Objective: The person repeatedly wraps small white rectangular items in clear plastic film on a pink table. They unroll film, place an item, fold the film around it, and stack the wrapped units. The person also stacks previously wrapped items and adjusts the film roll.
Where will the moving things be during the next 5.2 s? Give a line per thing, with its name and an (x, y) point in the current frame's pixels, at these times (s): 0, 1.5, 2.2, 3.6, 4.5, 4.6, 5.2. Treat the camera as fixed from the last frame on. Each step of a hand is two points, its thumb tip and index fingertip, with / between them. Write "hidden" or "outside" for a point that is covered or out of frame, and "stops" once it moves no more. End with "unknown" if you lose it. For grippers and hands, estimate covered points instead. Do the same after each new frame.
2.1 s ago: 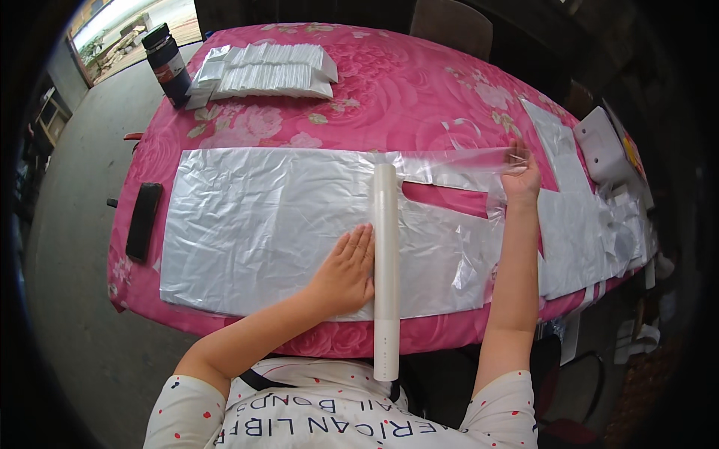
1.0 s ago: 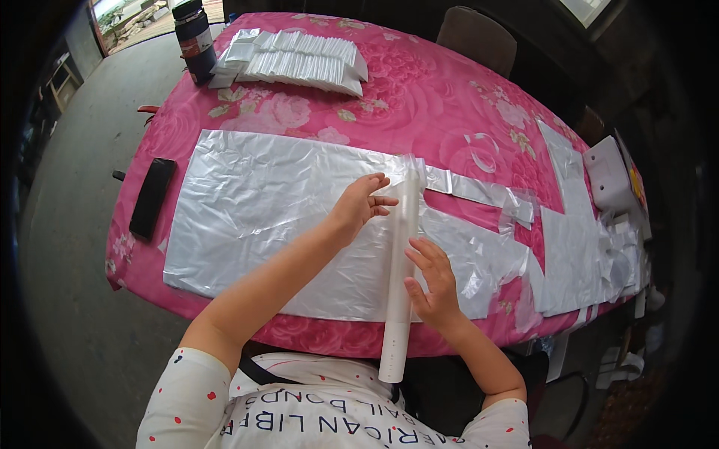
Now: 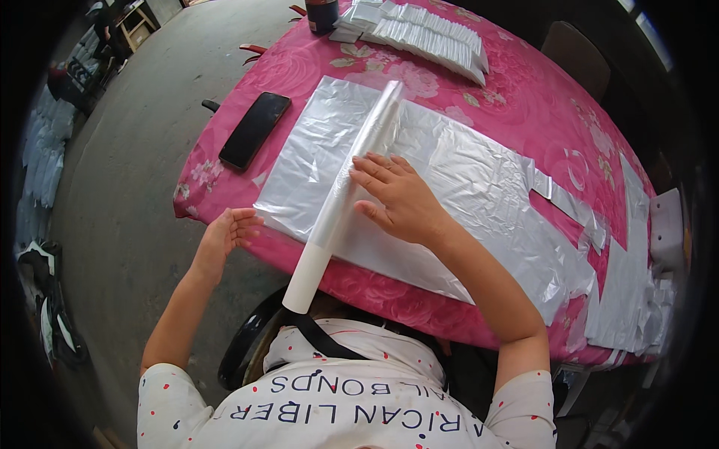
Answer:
white plastic tube: (343, 196) (397, 214) (370, 243) (359, 315) (424, 253) (424, 253) (528, 206)
translucent plastic bag: (343, 174) (420, 179) (394, 215) (458, 221) (432, 213) (432, 214) (433, 225)
left hand: (229, 208)/(255, 212) (371, 313)/(378, 293) (336, 292)/(350, 307) (305, 335)/(308, 320) (398, 327)/(417, 277) (399, 328)/(418, 278) (384, 320)/(426, 278)
right hand: (357, 205)/(356, 171) (411, 182)/(407, 166) (419, 184)/(416, 176) (532, 179)/(532, 186) (486, 189)/(484, 178) (471, 216)/(471, 196) (527, 237)/(540, 212)

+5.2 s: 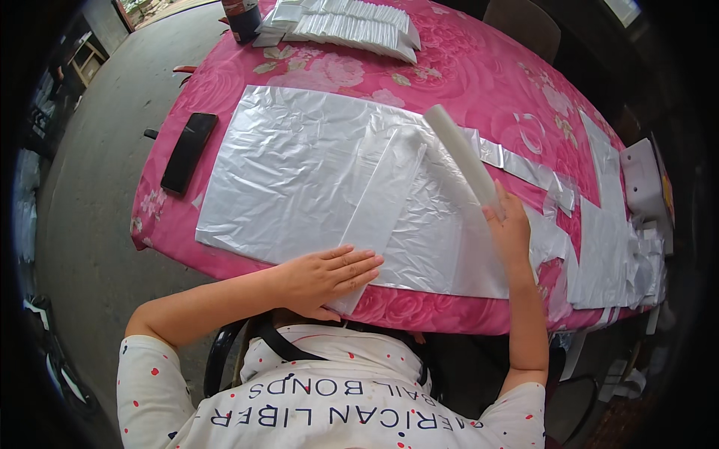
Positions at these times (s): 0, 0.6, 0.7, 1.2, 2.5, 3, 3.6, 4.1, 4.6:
white plastic tube: (477, 180) (384, 162) (386, 147) (384, 173) stops
translucent plastic bag: (380, 216) (380, 230) (379, 228) (375, 261) (383, 220) (386, 233) (375, 263) (377, 237) (383, 236)
left hand: (342, 321)/(375, 273) (363, 314)/(392, 296) (359, 317)/(389, 299) (348, 318)/(376, 301) (373, 273)/(377, 226) (363, 269)/(379, 251) (347, 296)/(367, 276) (356, 251)/(335, 198) (380, 258)/(374, 203)
right hand: (483, 212)/(493, 184) (396, 177)/(386, 148) (398, 162)/(389, 134) (389, 289)/(373, 264) (396, 252)/(392, 224) (403, 247)/(393, 232) (391, 288)/(380, 278) (389, 246)/(395, 261) (387, 244)/(394, 258)

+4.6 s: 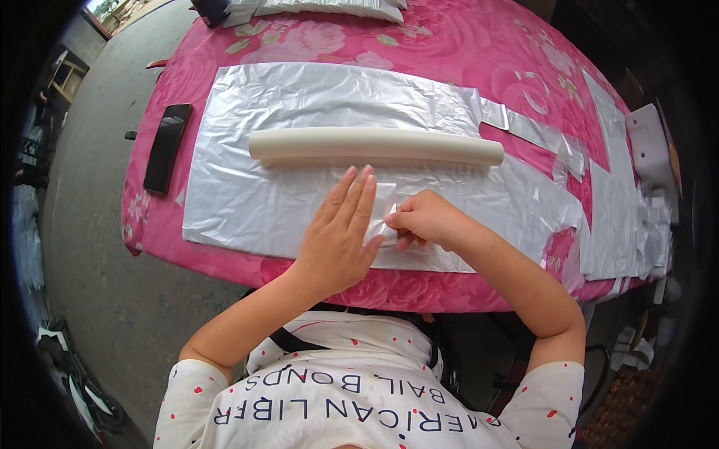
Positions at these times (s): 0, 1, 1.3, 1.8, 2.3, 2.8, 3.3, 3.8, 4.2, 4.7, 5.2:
white plastic tube: (377, 144) (377, 144) (377, 144) (377, 144) (377, 144) (386, 182) (470, 211) (482, 210) (488, 212) (455, 212) (463, 219)
translucent plastic bag: (380, 213) (360, 212) (302, 307) (316, 148) (383, 55) stops
translucent plastic bag: (315, 185) (315, 185) (315, 185) (315, 185) (315, 185) (315, 185) (315, 185) (441, 172) (389, 169) (346, 162) (355, 162)
left hand: (379, 237)/(367, 177) (303, 301)/(314, 295) (295, 305)/(304, 305) (280, 264)/(271, 231) (292, 272)/(288, 244) (380, 269)/(381, 208) (446, 271)/(463, 211) (457, 266)/(479, 211) (387, 196)/(390, 199) (258, 156)/(269, 135) (438, 217)/(447, 177)
right hand: (386, 220)/(394, 234) (331, 236)/(336, 182) (279, 315)/(275, 259) (341, 148)/(344, 142) (392, 58)/(410, 58) (424, 238)/(434, 199) (542, 220)/(553, 200) (574, 225)/(577, 231) (424, 306)/(434, 269) (433, 296)/(449, 299) (438, 303)/(452, 308)

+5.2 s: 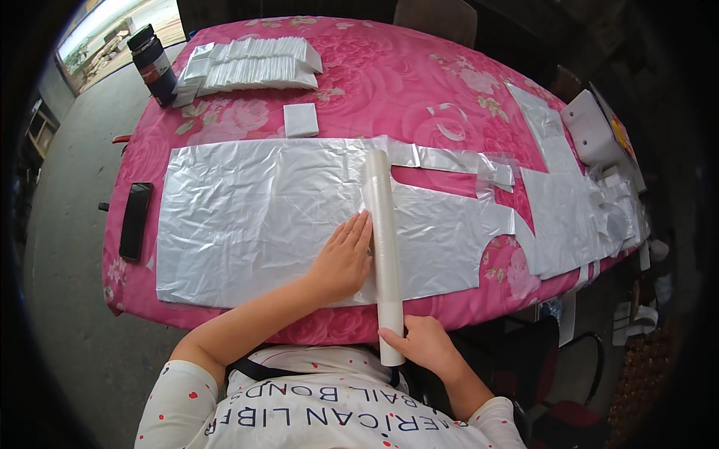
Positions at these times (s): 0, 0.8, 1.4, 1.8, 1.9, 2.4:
translucent plastic bag: (286, 222) (295, 218) (282, 213) (272, 218) (273, 213) (271, 220)
left hand: (366, 258)/(368, 222) (363, 263)/(362, 223) (365, 260)/(361, 221) (368, 260)/(369, 221) (359, 252)/(360, 213) (346, 145)/(363, 162)
right hand: (379, 333)/(399, 336) (463, 144)/(457, 138) (210, 195)/(208, 164) (199, 276)/(190, 224) (242, 290)/(223, 238) (392, 276)/(390, 243)

